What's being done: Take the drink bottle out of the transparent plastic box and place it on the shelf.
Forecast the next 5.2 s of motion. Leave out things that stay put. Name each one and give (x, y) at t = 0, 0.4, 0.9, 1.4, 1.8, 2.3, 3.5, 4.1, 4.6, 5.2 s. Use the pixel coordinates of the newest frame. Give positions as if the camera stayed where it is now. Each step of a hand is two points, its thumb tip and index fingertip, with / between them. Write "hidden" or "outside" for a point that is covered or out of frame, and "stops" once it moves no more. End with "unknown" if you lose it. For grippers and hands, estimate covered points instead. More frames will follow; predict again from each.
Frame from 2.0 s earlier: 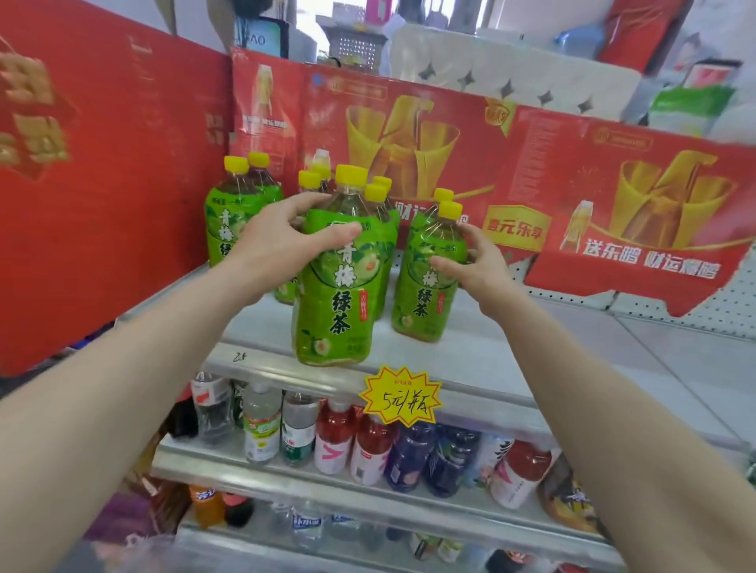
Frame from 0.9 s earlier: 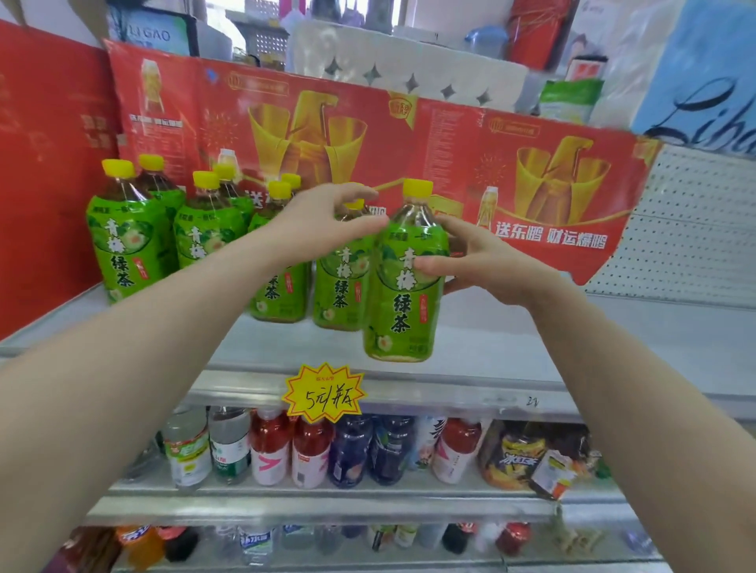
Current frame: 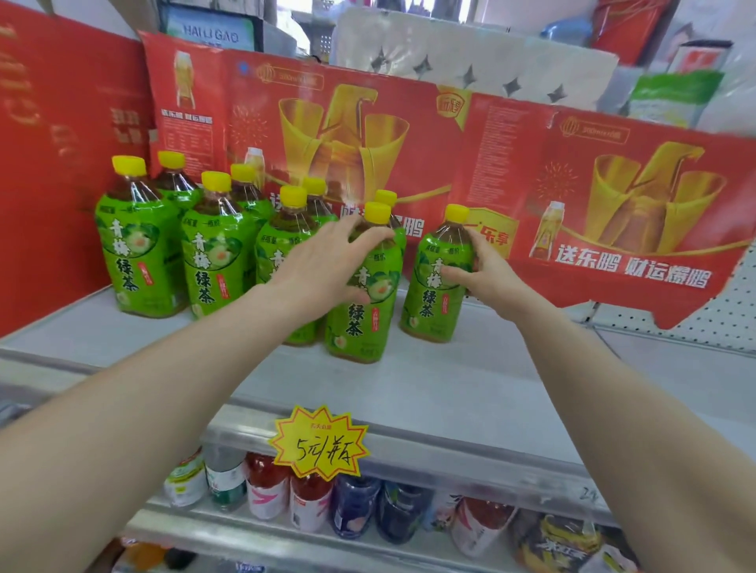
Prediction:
left hand: (368, 298)/(387, 225) (358, 309)/(389, 221) (359, 304)/(390, 218) (343, 301)/(355, 242) (159, 476)/(177, 433) outside outside outside outside outside
right hand: (435, 271)/(458, 231) (416, 240)/(466, 233) (424, 243)/(472, 227) (433, 279)/(464, 238) (324, 517)/(364, 456) outside outside outside outside outside

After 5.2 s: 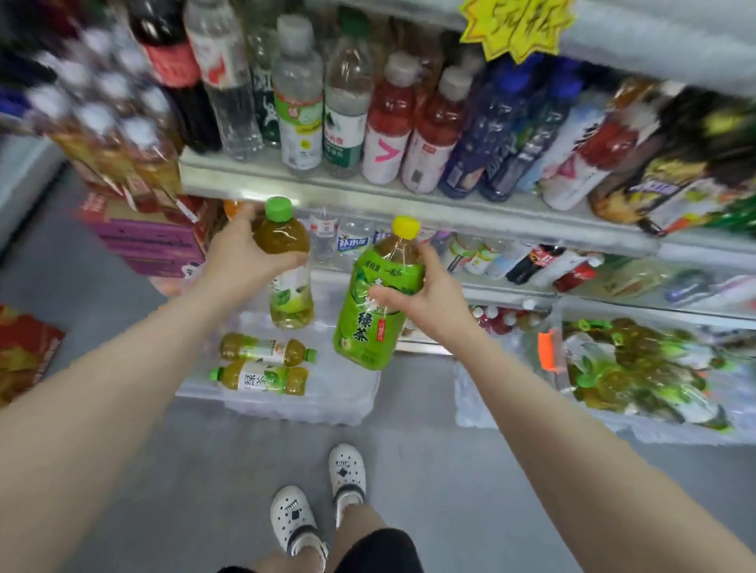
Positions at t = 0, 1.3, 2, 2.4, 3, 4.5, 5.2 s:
large green plum tea bottle with yellow cap: (379, 298) outside outside outside outside stops
slim green tea bottle with green cap: (285, 265) outside outside outside outside outside outside
left hand: (307, 256)/(275, 212) outside outside outside outside outside (414, 7)/outside
right hand: (367, 294)/(399, 247) outside outside outside outside outside (606, 43)/outside

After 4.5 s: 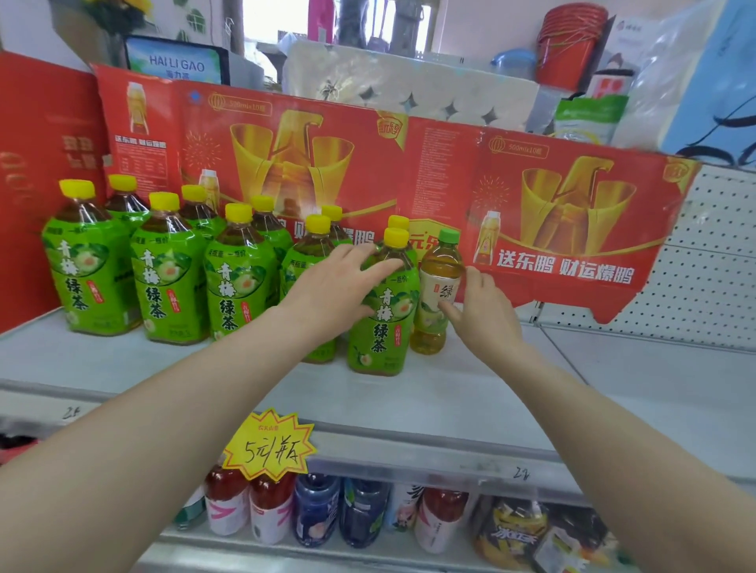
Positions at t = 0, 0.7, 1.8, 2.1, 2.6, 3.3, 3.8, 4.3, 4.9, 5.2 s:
slim green tea bottle with green cap: (436, 293) (441, 269) stops
slim green tea bottle with green cap: hidden outside outside outside outside outside outside outside outside (450, 383)
slim green tea bottle with green cap: hidden outside outside outside outside outside outside outside (229, 526) (309, 340)
left hand: (374, 308)/(399, 250) (119, 498)/(143, 450) outside outside outside outside outside outside outside/(267, 492) (328, 377)/(325, 323)
right hand: (441, 302)/(467, 272) (296, 511)/(318, 448) outside outside outside outside outside outside (329, 520)/(412, 422) (422, 319)/(479, 252)

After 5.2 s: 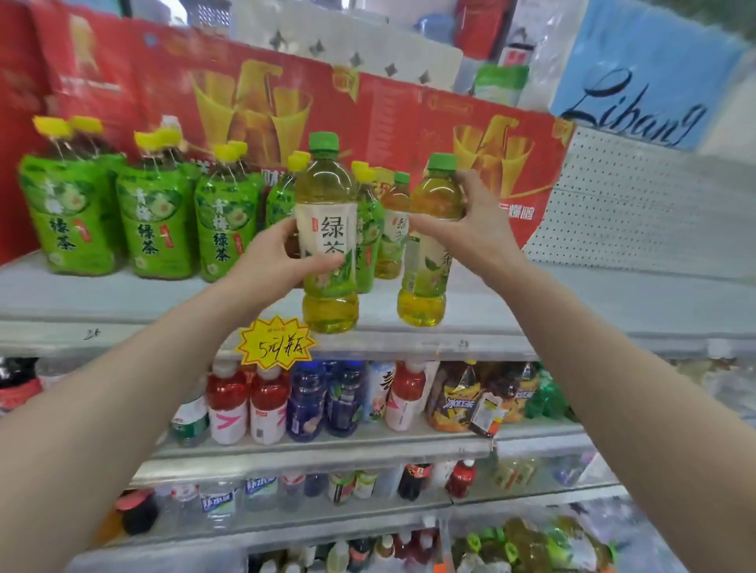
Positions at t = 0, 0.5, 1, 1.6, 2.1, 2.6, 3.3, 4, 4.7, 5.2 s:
slim green tea bottle with green cap: (430, 241) (404, 245) stops
slim green tea bottle with green cap: (327, 234) (318, 220) (330, 218) (398, 236) (471, 235) (435, 239) (426, 236) (426, 217) stops
left hand: (343, 260)/(331, 228) (337, 236)/(323, 210) (350, 233)/(335, 205) (415, 248)/(399, 221) (417, 209)/(419, 159) (406, 231)/(416, 171) (410, 229)/(418, 171) (496, 352)/(496, 315) outside/(489, 552) outside/(465, 561)
right hand: (405, 214)/(437, 172) (388, 222)/(416, 193) (389, 209)/(409, 193) (407, 164)/(413, 157) (466, 196)/(488, 173) (430, 209)/(448, 177) (426, 207)/(444, 174) (563, 381)/(568, 338) (598, 572)/(598, 550) (571, 541)/(592, 570)

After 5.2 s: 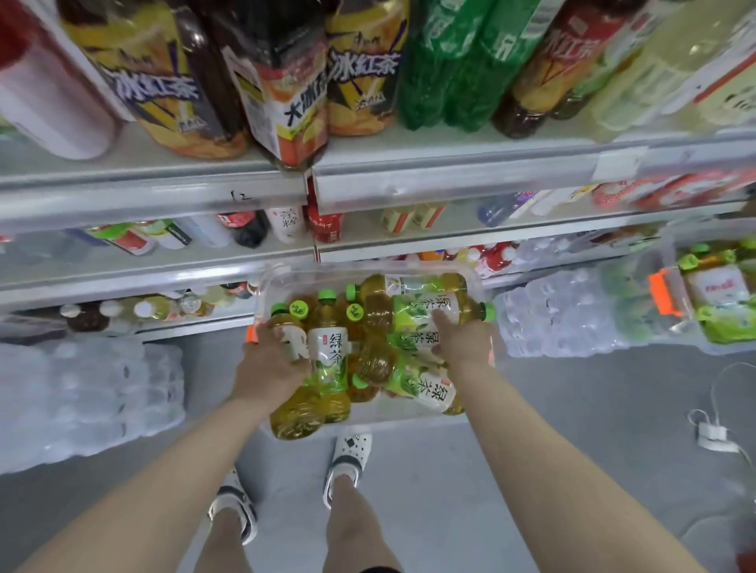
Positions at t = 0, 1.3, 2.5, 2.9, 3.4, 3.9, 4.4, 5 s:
slim green tea bottle with green cap: (291, 369) (99, 153) hidden hidden hidden hidden hidden hidden
slim green tea bottle with green cap: (425, 312) (509, 19) hidden hidden hidden hidden hidden hidden

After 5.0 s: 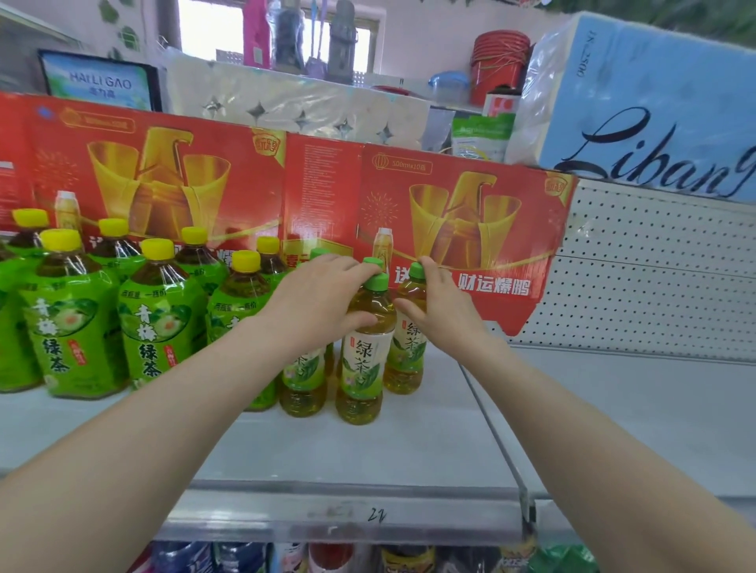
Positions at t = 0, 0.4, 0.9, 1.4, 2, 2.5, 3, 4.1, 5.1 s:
slim green tea bottle with green cap: outside outside outside outside outside outside outside (505, 497) (356, 373)
slim green tea bottle with green cap: outside outside outside outside outside outside outside (651, 509) (431, 365)
left hand: (383, 311)/(383, 254) (424, 336)/(426, 282) outside outside outside outside outside (511, 516)/(459, 440) (367, 393)/(334, 338)
right hand: (394, 297)/(421, 254) (458, 340)/(467, 288) outside outside outside outside outside (614, 486)/(597, 402) (422, 362)/(439, 302)

